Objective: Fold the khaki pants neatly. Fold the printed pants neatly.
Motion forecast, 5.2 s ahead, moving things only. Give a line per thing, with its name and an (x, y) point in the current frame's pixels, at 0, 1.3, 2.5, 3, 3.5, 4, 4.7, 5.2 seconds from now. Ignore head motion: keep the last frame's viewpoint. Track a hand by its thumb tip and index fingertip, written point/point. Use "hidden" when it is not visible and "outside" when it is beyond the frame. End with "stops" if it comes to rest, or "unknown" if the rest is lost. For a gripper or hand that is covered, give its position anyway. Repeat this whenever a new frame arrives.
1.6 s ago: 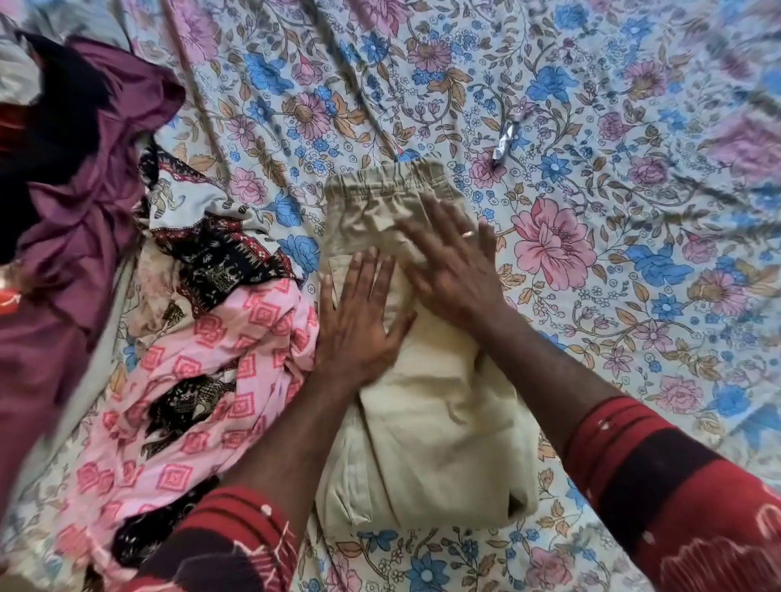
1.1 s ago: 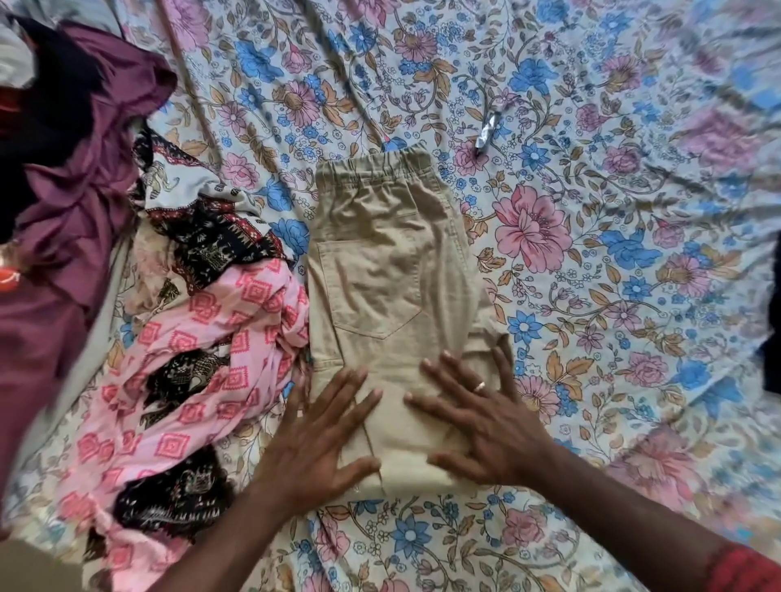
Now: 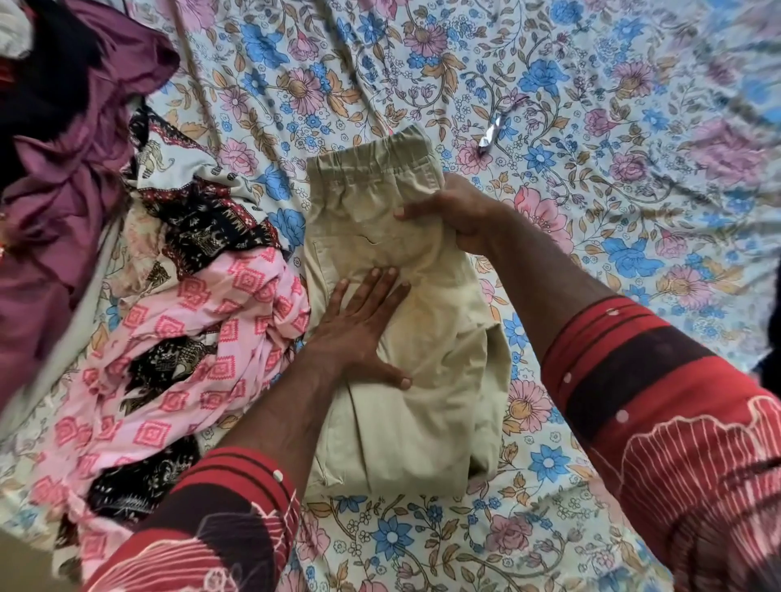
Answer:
khaki pants: (403, 317) (399, 367) (397, 374) (560, 375) (737, 302) (723, 298) outside outside
pink diamond-patterned garment: (207, 323) (207, 323) (207, 323) (207, 323) (207, 323) (207, 323) (207, 323) (171, 403)
left hand: (410, 379)/(403, 277) (374, 421)/(347, 370) (383, 451)/(354, 404) (715, 464)/(657, 394) outside outside (457, 368)/(455, 380) (109, 378)/(104, 385)
right hand: (401, 230)/(400, 212) (439, 412)/(410, 380) (434, 447)/(452, 437) (771, 488)/outside outside outside (520, 343)/(512, 342) (249, 341)/(232, 333)

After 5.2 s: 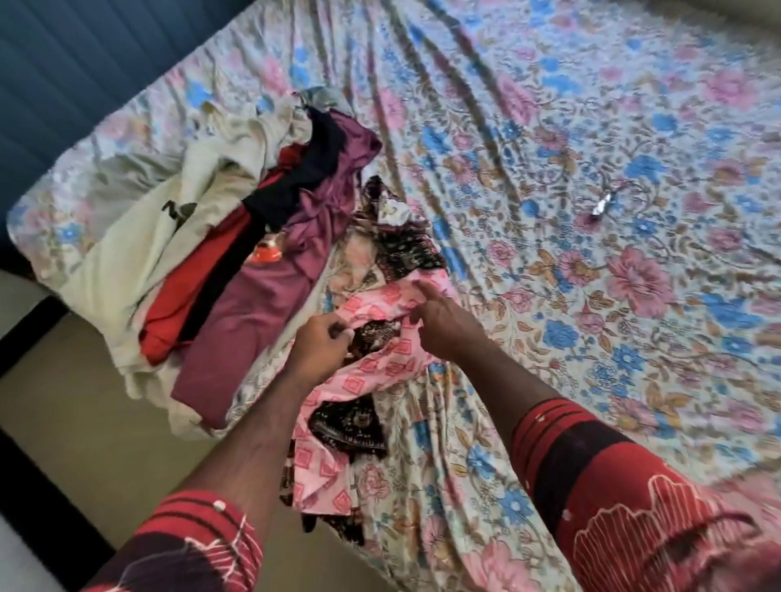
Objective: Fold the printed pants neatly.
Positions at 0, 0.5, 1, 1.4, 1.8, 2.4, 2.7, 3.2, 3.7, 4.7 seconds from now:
elephant-print pants: (405, 250) (395, 279) (401, 244) (431, 311) (543, 318) (672, 379) (748, 398) outside outside hidden
pink diamond-patterned garment: (378, 360) (377, 353) outside stops
left hand: (350, 335)/(352, 337) (372, 308)/(371, 303) (364, 259)/(395, 296) (409, 310)/(421, 321) (557, 310)/(509, 249) (690, 319)/(629, 286) (751, 379)/(654, 259) outside outside unknown
right hand: (429, 328)/(414, 322) (404, 295)/(414, 293) (429, 240)/(423, 228) (440, 324)/(447, 320) (637, 259)/(584, 256) outside outside unknown

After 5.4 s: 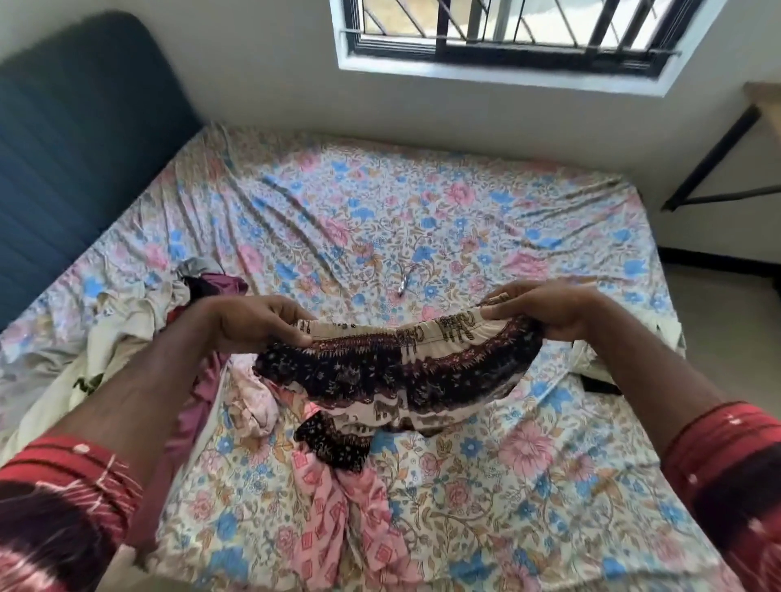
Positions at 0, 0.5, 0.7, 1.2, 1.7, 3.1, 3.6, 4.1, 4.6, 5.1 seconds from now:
elephant-print pants: (397, 385) (416, 202) (418, 106) (428, 296) (426, 404) (432, 426) (432, 426) (425, 380) (427, 390) (427, 389)
left hand: (311, 346)/(318, 350) (302, 31)/(308, 22) outside (324, 360)/(333, 355) outside/(371, 586) (434, 499)/(429, 486) (363, 355)/(360, 348) (352, 300)/(341, 297) (345, 311)/(344, 310) (351, 310)/(350, 301)
right hand: (481, 319)/(480, 324) outside/(540, 1) outside (513, 361)/(510, 359) (522, 569)/(515, 558) (480, 496)/(482, 474) (444, 352)/(441, 347) (412, 290)/(411, 278) (395, 317)/(401, 324) (387, 302)/(390, 295)

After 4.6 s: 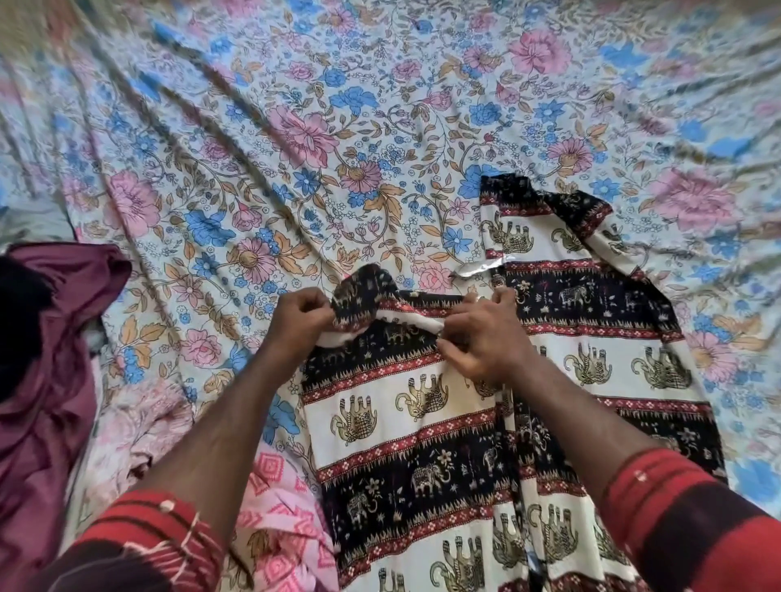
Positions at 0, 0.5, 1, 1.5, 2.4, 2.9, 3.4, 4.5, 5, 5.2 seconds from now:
elephant-print pants: (494, 446) (498, 449) (492, 452) (488, 445) (504, 430) (501, 421) (501, 427) (421, 381) (417, 394) (416, 433)
small shiny pen-like object: (478, 266) (478, 266) (410, 245) hidden hidden hidden hidden hidden hidden hidden
left hand: (332, 313)/(330, 314) (344, 314)/(340, 294) (342, 292)/(338, 286) (293, 244)/(292, 226) (403, 275)/(392, 234) (445, 296)/(435, 234) (479, 250)/(447, 221) (286, 242)/(302, 250) (338, 345)/(325, 350) (364, 410)/(343, 407)
right hand: (441, 327)/(452, 340) (422, 295)/(425, 277) (412, 249)/(404, 247) (368, 281)/(374, 282) (564, 196)/(571, 182) (617, 162)/(618, 174) (607, 178)/(604, 190) (377, 416)/(381, 404) (351, 418)/(353, 414) (464, 418)/(464, 417)

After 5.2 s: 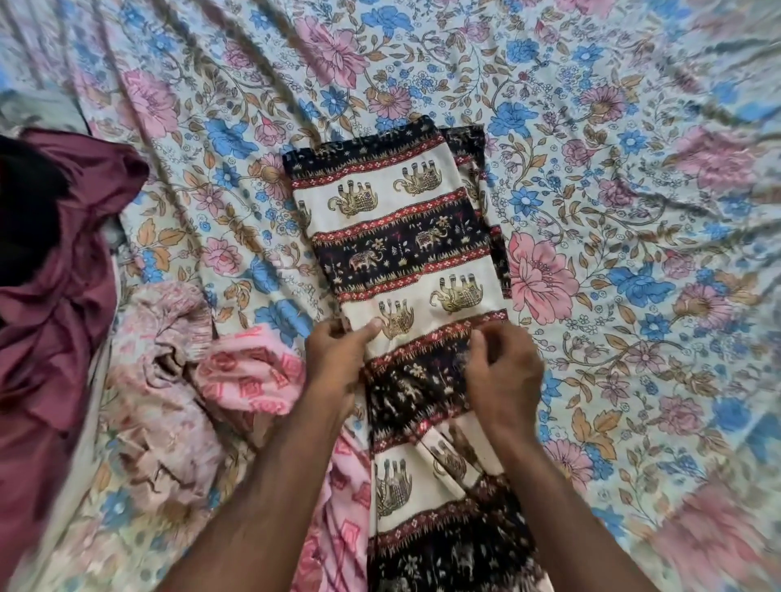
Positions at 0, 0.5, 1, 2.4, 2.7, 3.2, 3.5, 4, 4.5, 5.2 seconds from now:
elephant-print pants: (421, 366) (441, 434) (447, 460) (456, 539) outside (495, 542) (496, 537) (499, 541) (542, 571) (555, 552)
left hand: (384, 327)/(360, 327) (383, 413)/(380, 411) outside outside outside outside outside outside outside outside
right hand: (480, 339)/(480, 339) (494, 590)/(520, 545) outside outside outside outside outside outside outside outside

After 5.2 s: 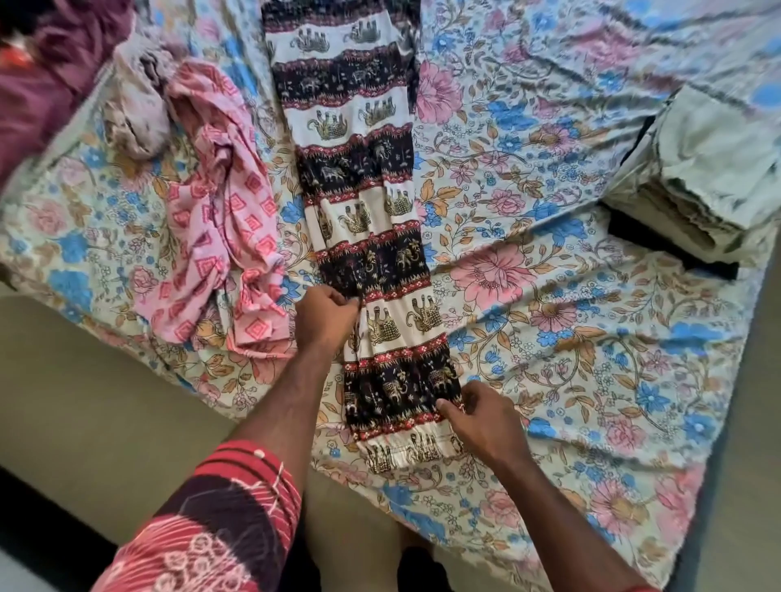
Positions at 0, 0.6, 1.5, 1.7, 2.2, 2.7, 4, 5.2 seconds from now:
elephant-print pants: (364, 217) (361, 220) (366, 223) (368, 229) (369, 236) (388, 266) (384, 258) (367, 194)
left hand: (353, 306)/(347, 304) (313, 309)/(321, 312) (442, 510)/(402, 447) (440, 481)/(397, 434) (440, 455)/(397, 424) (388, 491)/(405, 474) (372, 438)/(358, 378) (322, 235)/(315, 263)
right hand: (441, 399)/(459, 395) (450, 404)/(454, 393) (463, 418)/(468, 397) (455, 453)/(460, 396) (466, 449)/(457, 429) (455, 462)/(454, 441) (473, 396)/(465, 343) (424, 242)/(443, 247)

